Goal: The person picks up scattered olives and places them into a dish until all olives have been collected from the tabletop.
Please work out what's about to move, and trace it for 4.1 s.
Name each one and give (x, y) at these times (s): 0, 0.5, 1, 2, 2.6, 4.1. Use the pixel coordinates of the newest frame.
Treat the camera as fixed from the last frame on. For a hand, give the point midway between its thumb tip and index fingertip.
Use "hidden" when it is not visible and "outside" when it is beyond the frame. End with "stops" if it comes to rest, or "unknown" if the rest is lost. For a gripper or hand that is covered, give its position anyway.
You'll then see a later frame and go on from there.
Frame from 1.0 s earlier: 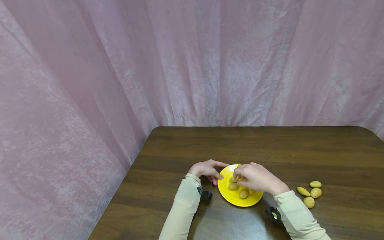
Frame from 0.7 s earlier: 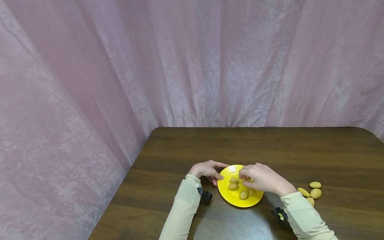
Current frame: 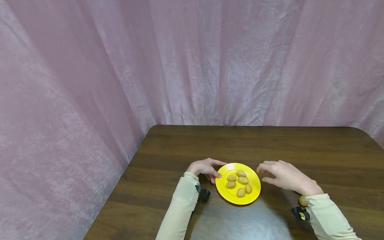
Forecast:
yellow-green olive: hidden hidden (311, 182) (308, 178) (287, 170) (237, 180)
right hand: (257, 178) (276, 177) (298, 177) (302, 178) (281, 171) (233, 181)

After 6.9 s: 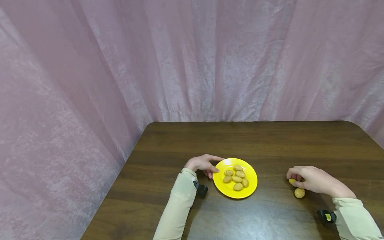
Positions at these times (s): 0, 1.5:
elongated yellow-green olive: (293, 182) (233, 164)
right hand: (287, 182) (229, 166)

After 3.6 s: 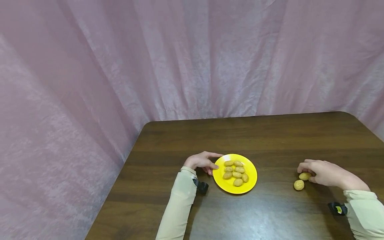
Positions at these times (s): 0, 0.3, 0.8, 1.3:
plump yellow-green olive: (305, 176) (302, 175) (275, 169) (238, 169)
right hand: (300, 178) (298, 178) (272, 172) (236, 170)

